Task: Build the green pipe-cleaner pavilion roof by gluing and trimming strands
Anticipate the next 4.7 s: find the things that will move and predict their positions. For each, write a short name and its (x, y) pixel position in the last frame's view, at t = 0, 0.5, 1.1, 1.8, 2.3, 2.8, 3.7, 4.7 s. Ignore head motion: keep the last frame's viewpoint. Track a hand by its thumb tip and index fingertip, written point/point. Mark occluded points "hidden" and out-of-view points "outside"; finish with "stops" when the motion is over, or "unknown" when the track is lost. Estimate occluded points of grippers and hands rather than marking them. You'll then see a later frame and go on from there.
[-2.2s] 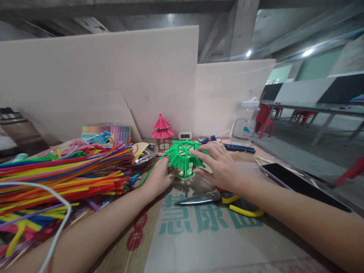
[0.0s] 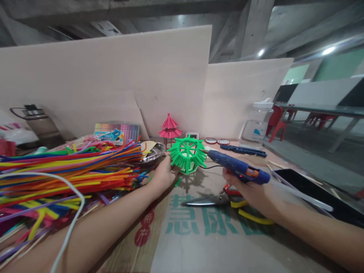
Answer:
blue hot glue gun: (236, 166) (231, 178) (229, 178) (230, 178) (230, 179) (234, 178) (231, 179) (229, 181)
right hand: (225, 172)/(226, 175) (216, 183)/(224, 181) (216, 181)/(221, 178) (216, 181)/(219, 178) (216, 184)/(218, 180) (217, 183)/(220, 181) (219, 184)/(219, 175) (216, 186)/(217, 176)

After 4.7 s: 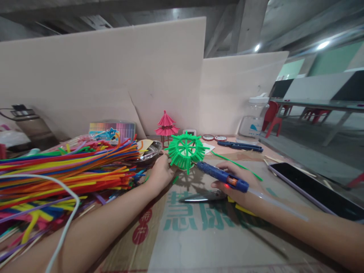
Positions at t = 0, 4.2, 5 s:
blue hot glue gun: (222, 176) (216, 142) (216, 142)
left hand: (181, 163)/(180, 153) (180, 167)/(174, 161) (177, 164)/(178, 162)

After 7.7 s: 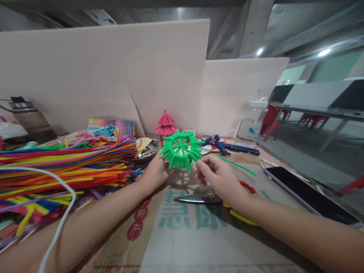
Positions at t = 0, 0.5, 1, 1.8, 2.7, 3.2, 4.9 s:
green pipe-cleaner pavilion: (181, 150) (178, 151) (184, 154) (185, 155) (188, 157) (187, 156) (182, 152)
long green pipe cleaner: (235, 165) (235, 165) (235, 165) (235, 165) (235, 165) hidden (227, 136)
short green pipe-cleaner piece: (196, 161) (204, 164) (196, 158) (194, 160) hidden hidden hidden
left hand: (178, 166)/(179, 162) (178, 161)/(175, 153) (181, 167)/(179, 156) (182, 168)/(181, 158) (183, 171)/(183, 159) (182, 168)/(181, 157) (142, 147)/(145, 149)
right hand: (196, 162)/(199, 170) (209, 166)/(217, 171) (199, 163)/(205, 171) (197, 165)/(203, 173) (195, 169)/(193, 159) (198, 164)/(195, 151) (241, 141)/(238, 151)

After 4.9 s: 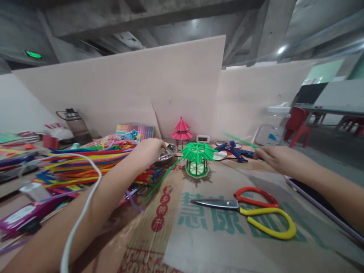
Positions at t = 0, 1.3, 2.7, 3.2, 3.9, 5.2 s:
long green pipe cleaner: (245, 142) (267, 205) (237, 186) stops
short green pipe-cleaner piece: hidden (214, 168) (216, 180) stops
left hand: (163, 149)/(165, 151) (208, 185)/(217, 180) (218, 183)/(213, 185) (221, 184)/(218, 183) (222, 185)/(221, 188) (222, 184)/(220, 186)
right hand: (260, 147)/(257, 157) (223, 166)/(223, 181) (226, 184)/(218, 183) (224, 183)/(218, 185) (226, 184)/(217, 180) (227, 183)/(218, 181)

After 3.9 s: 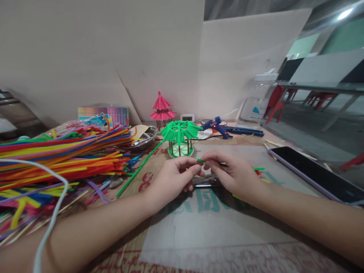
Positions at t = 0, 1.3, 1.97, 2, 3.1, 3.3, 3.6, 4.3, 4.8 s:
long green pipe cleaner: (223, 165) (223, 164) (223, 163) (223, 163) (222, 163) (222, 163) (223, 164) (223, 164) (230, 154)
short green pipe-cleaner piece: (200, 161) (199, 161) (200, 161) (200, 161) (200, 161) (200, 162) (201, 162) (201, 163) (167, 137)
left hand: (204, 166)/(204, 169) (204, 166)/(203, 167) (205, 165)/(204, 168) (205, 165)/(203, 168) (199, 160)/(197, 168) (199, 160)/(197, 168) (200, 160)/(197, 169) (201, 161)/(198, 170) (172, 121)/(171, 132)
right hand: (210, 164)/(200, 162) (211, 163)/(201, 162) (209, 163)/(199, 162) (209, 164)/(199, 162) (208, 165)/(206, 167) (210, 165)/(208, 169) (210, 166)/(207, 169) (210, 168)/(209, 170) (218, 154)/(219, 156)

